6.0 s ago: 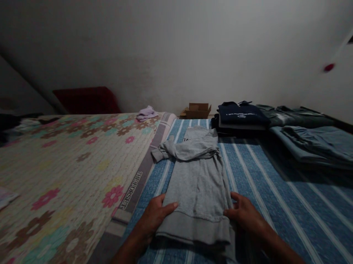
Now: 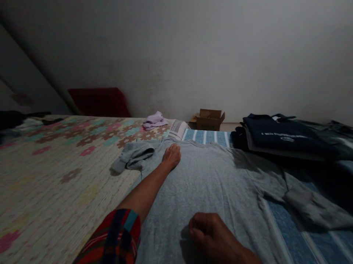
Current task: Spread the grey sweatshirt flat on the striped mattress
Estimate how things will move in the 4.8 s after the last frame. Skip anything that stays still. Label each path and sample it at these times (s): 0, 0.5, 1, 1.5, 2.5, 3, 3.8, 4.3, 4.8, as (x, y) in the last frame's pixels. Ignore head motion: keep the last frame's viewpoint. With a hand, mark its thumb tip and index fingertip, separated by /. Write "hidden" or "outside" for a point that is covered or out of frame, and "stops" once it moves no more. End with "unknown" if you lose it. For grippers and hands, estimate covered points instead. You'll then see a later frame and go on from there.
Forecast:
grey sweatshirt: (201, 189) (201, 189) (201, 189) (204, 194) (205, 195) (200, 198) (198, 201) (191, 195) (191, 195)
left hand: (181, 154)/(181, 151) (175, 240)/(180, 220) outside outside outside outside outside outside outside
right hand: (193, 235)/(191, 241) outside outside outside outside outside outside outside (237, 231)/(239, 208)

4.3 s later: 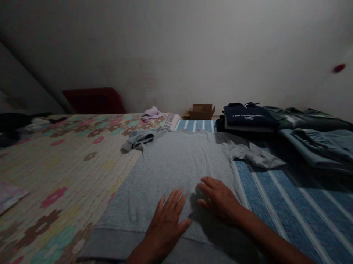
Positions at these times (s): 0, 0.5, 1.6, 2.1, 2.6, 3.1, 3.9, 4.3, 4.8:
grey sweatshirt: (186, 175) (186, 175) (186, 175) (186, 175) (186, 175) (186, 175) (186, 175) (184, 166) (184, 167)
left hand: (187, 221)/(187, 198) (185, 219)/(184, 198) (161, 209)/(158, 192) (178, 183)/(174, 174) (205, 141)/(199, 138) (205, 136)/(204, 134) (207, 136)/(205, 134) stops
right hand: (202, 201)/(200, 190) (210, 178)/(214, 167) (206, 173)/(210, 162) (207, 171)/(211, 161) (205, 170)/(210, 160) (206, 171)/(210, 160) (219, 135)/(219, 138) (222, 134)/(221, 137) (223, 134)/(224, 135)

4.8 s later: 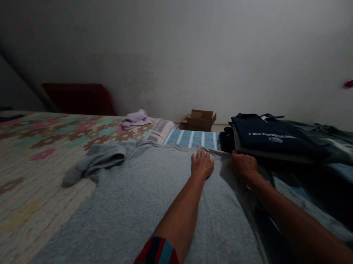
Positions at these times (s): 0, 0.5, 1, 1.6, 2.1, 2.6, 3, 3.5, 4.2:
left hand: (213, 159)/(210, 154) (211, 160)/(212, 153) (213, 157)/(210, 152) (214, 159)/(212, 153) (214, 160)/(212, 155) (162, 152)/(161, 151) (158, 148)/(156, 145) (158, 145)/(155, 142) (158, 143)/(156, 139)
right hand: (235, 159)/(234, 158) (216, 164)/(215, 165) (216, 160)/(215, 164) (216, 161)/(215, 165) (216, 163)/(213, 163) stops

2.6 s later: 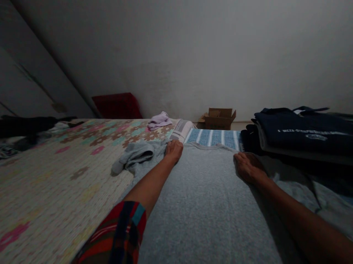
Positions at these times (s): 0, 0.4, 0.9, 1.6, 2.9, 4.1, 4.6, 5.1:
left hand: (182, 149)/(182, 148) (179, 145)/(177, 142) (179, 142)/(176, 139) (179, 140)/(177, 137) (182, 152)/(183, 152) (182, 154)/(179, 150) (180, 152)/(180, 148) (182, 151)/(180, 146)

